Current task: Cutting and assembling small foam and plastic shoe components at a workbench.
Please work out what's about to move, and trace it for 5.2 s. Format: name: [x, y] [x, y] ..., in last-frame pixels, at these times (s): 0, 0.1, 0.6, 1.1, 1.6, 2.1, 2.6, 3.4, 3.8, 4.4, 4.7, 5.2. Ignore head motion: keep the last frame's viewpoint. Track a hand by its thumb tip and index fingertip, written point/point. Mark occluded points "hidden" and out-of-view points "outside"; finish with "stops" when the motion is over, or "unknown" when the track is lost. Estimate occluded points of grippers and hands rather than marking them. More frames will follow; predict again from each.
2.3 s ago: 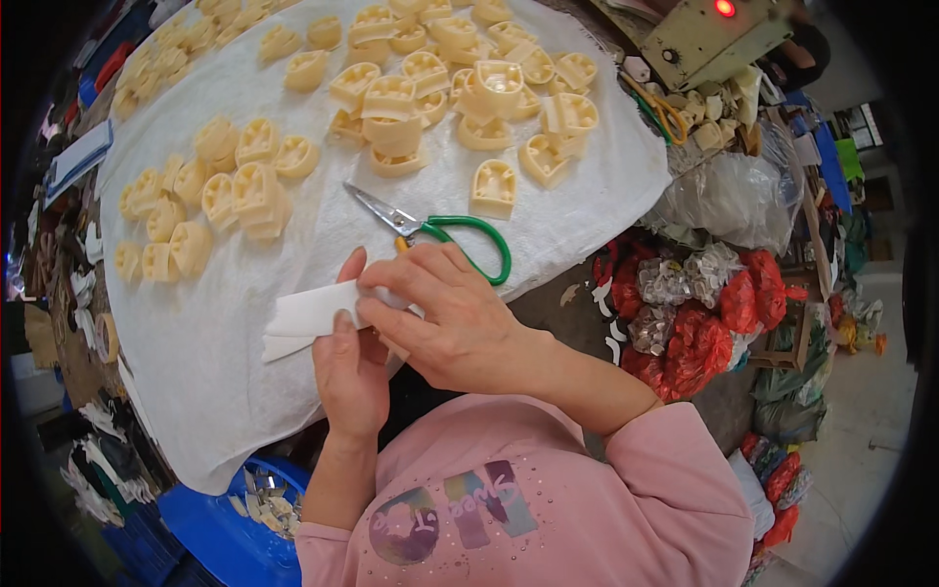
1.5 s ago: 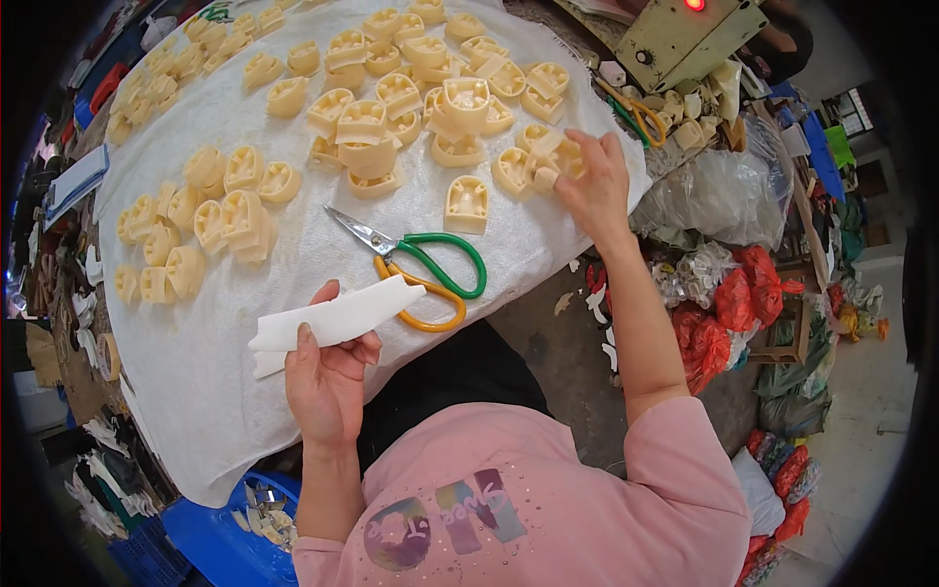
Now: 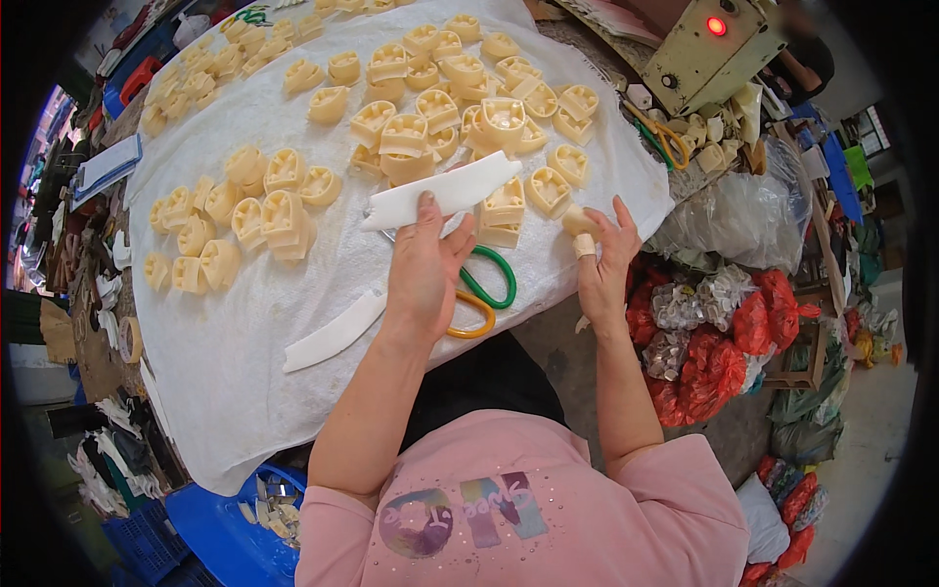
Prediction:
cream plastic shoe heel: [581, 223] [584, 225] [398, 369] [363, 375] [362, 371] [364, 360] [395, 349] [393, 368] [398, 356] [408, 377] [405, 373] [343, 350]
white and silver covering strip: [440, 192] [423, 210] [354, 337] [337, 364] [340, 374] [362, 360] [377, 359] [399, 358] [403, 359] [406, 370] [408, 375] [383, 314]
left hand: [421, 197]/[450, 190] [410, 212]/[440, 199] [339, 341]/[371, 301] [334, 364]/[364, 316] [338, 375]/[363, 327] [342, 368]/[358, 348] [381, 360]/[387, 341] [402, 358]/[428, 335] [393, 375]/[379, 347] [418, 366]/[408, 377] [431, 378]/[410, 376] [382, 370]/[366, 375]
right hand: [586, 241]/[588, 212] [588, 240]/[596, 213] [432, 361]/[436, 323] [412, 350]/[393, 348] [414, 348]/[385, 341] [427, 364]/[388, 362] [439, 361]/[406, 352] [442, 378]/[409, 368] [442, 364]/[417, 349] [454, 380]/[423, 367] [446, 374]/[420, 362] [447, 376]/[452, 313]

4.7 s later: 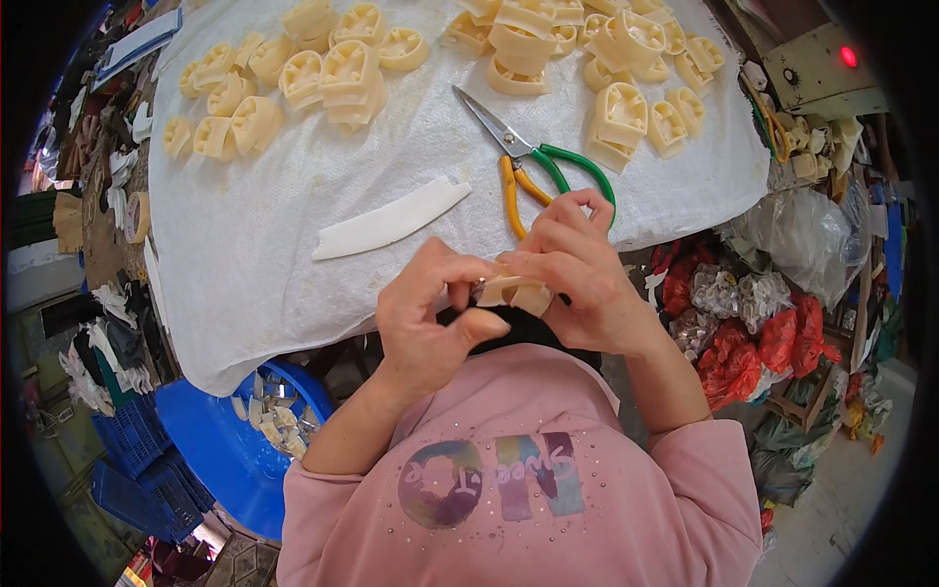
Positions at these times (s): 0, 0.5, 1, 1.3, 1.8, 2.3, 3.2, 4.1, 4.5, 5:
cream plastic shoe heel: [499, 288] [438, 238] [497, 277] [500, 271] [511, 283] [510, 274] [515, 278] [537, 269] [511, 275] [501, 296]
white and silver covering strip: [478, 288] [468, 205] [518, 252] [516, 250] [528, 259] [512, 265] [487, 276] [543, 232] [516, 236] [510, 253]
left hand: [508, 298]/[482, 289] [447, 275]/[431, 278] [486, 305]/[484, 315] [494, 303]/[492, 314] [502, 307]/[492, 312] [497, 295]/[488, 293] [507, 278]/[497, 265] [531, 328]/[524, 303] [491, 251]/[516, 201] [484, 254]/[507, 217]
right hand: [520, 296]/[500, 275] [542, 302]/[573, 224] [572, 262]/[538, 246] [549, 282]/[525, 251] [560, 265]/[530, 206] [519, 268]/[495, 196] [526, 262]/[534, 251] [542, 297]/[526, 194] [507, 312]/[538, 192] [496, 334]/[511, 225]

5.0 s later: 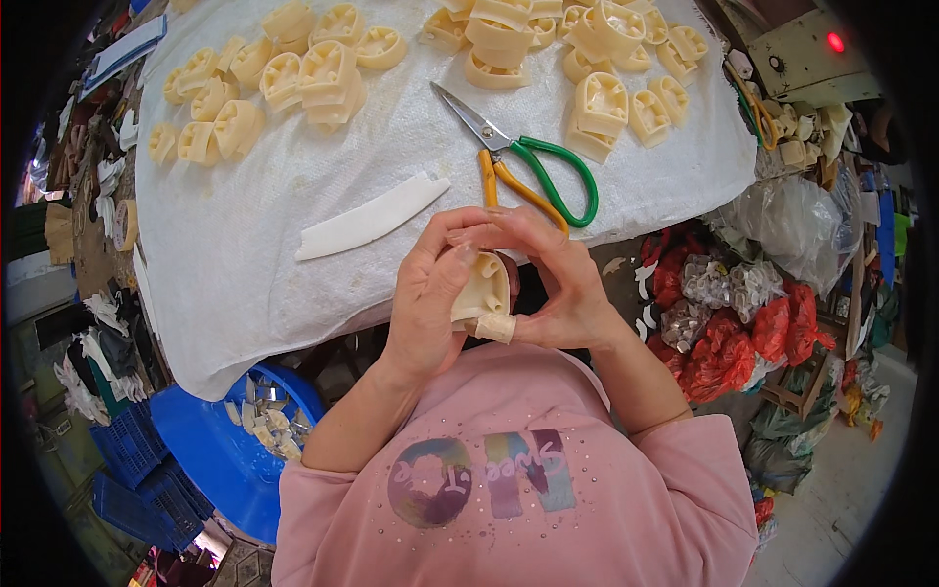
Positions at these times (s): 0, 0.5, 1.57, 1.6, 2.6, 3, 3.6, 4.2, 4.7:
cream plastic shoe heel: [481, 289] [499, 298] [496, 278] [497, 279] [486, 268] [479, 264] [467, 257] [504, 238] [498, 271]
white and silver covering strip: [489, 246] [483, 264] [488, 235] [487, 236] [476, 221] [468, 220] [460, 209] [531, 232] [495, 305]
left hand: [462, 248]/[486, 210] [435, 230]/[478, 188] [455, 234]/[482, 197] [455, 232]/[482, 195] [465, 224]/[477, 193] [413, 215]/[470, 193] [379, 210]/[466, 180] [529, 286]/[478, 192] [498, 301]/[486, 225]
right hand: [478, 328]/[488, 217] [498, 240]/[474, 243] [509, 241]/[488, 220] [509, 239]/[489, 220] [508, 269]/[484, 204] [477, 305]/[481, 218] [569, 259]/[509, 189] [537, 231]/[525, 195] [515, 235]/[522, 234]

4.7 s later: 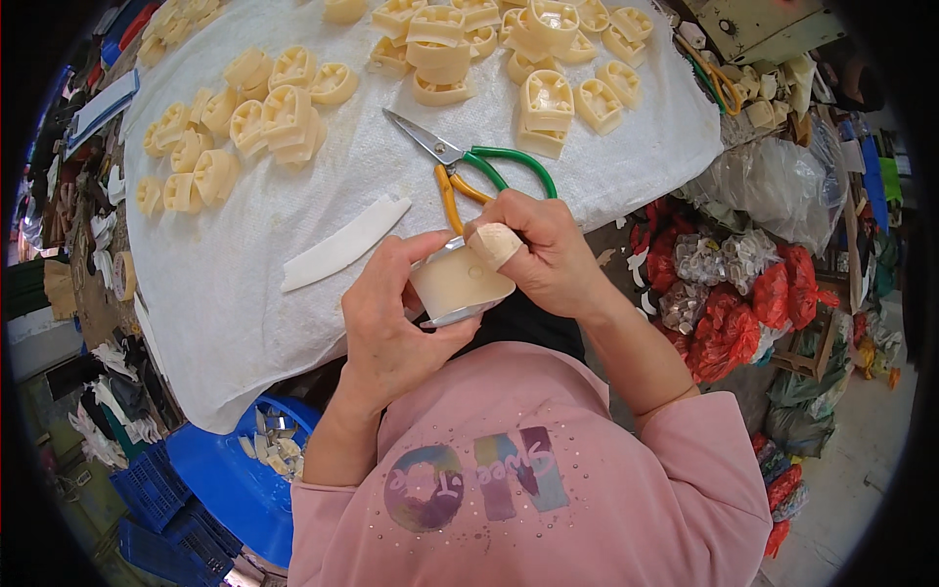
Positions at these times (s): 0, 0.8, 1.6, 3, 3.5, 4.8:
cream plastic shoe heel: [461, 280] [457, 265] [459, 262] [444, 286] [452, 288] [390, 269]
white and silver covering strip: [462, 313] [465, 217] [484, 258] [403, 282] [410, 285] [405, 294]
left hand: [467, 309]/[442, 239] [471, 279]/[440, 222] [464, 296]/[442, 228] [470, 332]/[437, 227] [473, 328]/[445, 245] [420, 304]/[365, 224]
right hand: [470, 243]/[480, 242] [495, 224]/[453, 207] [499, 254]/[454, 203] [500, 252]/[495, 267] [506, 257]/[510, 283] [515, 210]/[494, 165]

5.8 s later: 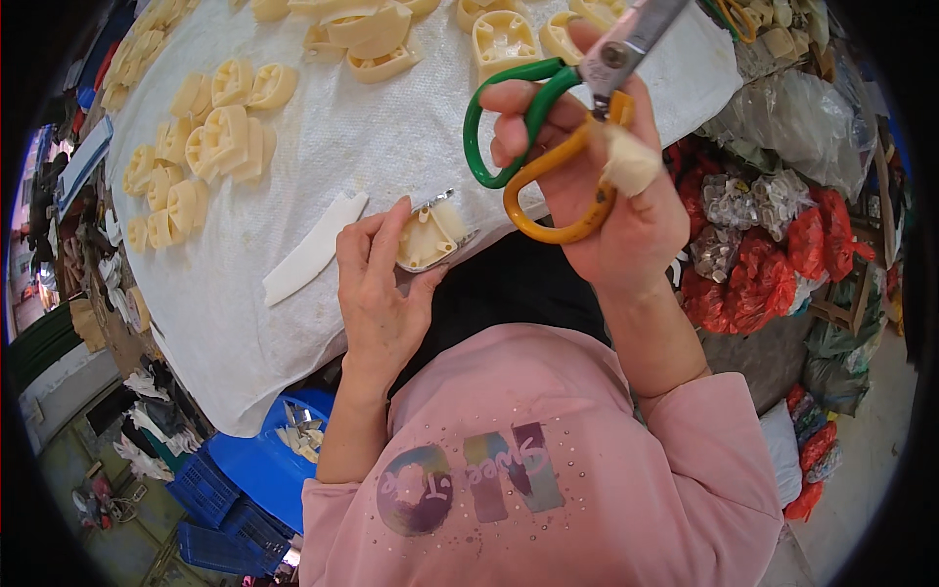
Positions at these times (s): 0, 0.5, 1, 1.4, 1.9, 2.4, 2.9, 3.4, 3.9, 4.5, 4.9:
green and yellow scissors: [596, 81] [567, 100] [650, 146] [568, 158] [609, 133] [417, 146] [401, 144] stops
cream plastic shoe heel: [430, 235] [424, 241] [419, 240] [426, 236] [380, 279] [262, 345] [284, 457] [274, 443] stops
white and silver covering strip: [423, 267] [415, 274] [410, 273] [415, 270] [391, 308] [236, 352] [271, 448] hidden hidden hidden hidden
white and silver covering strip: hidden hidden hidden hidden hidden hidden hidden hidden hidden [302, 254] [352, 35]
left hand: [428, 272]/[408, 203] [431, 273]/[405, 208] [426, 274]/[399, 213] [432, 270]/[411, 206] [395, 314]/[359, 234] [269, 360]/[223, 367] [291, 451]/[277, 466] [251, 395]/[218, 402] [342, 314]/[330, 305] [366, 305]/[340, 272] [329, 293]/[303, 254]
right hand: [598, 143]/[563, 36] [524, 138]/[519, 65] [605, 184]/[588, 83] [571, 178]/[516, 107] [583, 179]/[566, 72] [451, 215]/[406, 116] [461, 189]/[420, 149] [336, 266]/[322, 255] [341, 269]/[335, 263] [340, 235]/[315, 227] [399, 82]/[376, 52]

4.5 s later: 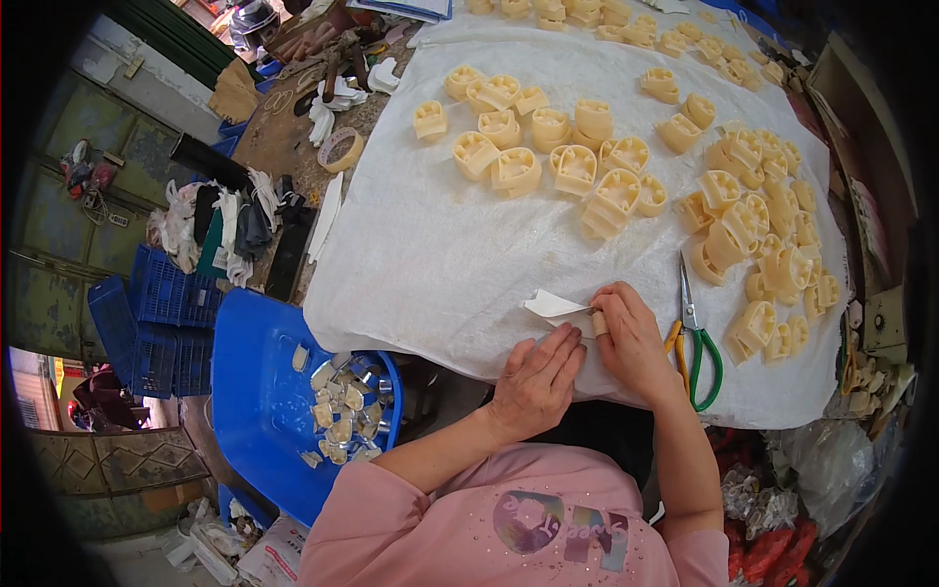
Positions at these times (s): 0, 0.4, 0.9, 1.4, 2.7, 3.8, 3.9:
white and silver covering strip: [565, 307] [748, 274] [646, 342] [632, 338] [622, 342] [610, 349] [611, 350]
cream plastic shoe heel: [754, 324] [754, 324] [754, 324] [763, 317] [805, 332] [654, 392] [655, 392]
left hand: [565, 377]/[581, 345] [557, 347]/[581, 314] [626, 319]/[646, 309] [615, 316]/[639, 312] [609, 328]/[635, 323] [609, 346]/[646, 331] [611, 347]/[648, 331]
right hand: [600, 325]/[597, 306] [737, 314]/[751, 298] [698, 383]/[713, 368] [752, 355]/[766, 318] [798, 340]/[818, 327] [656, 389]/[674, 385] [657, 389]/[675, 385]

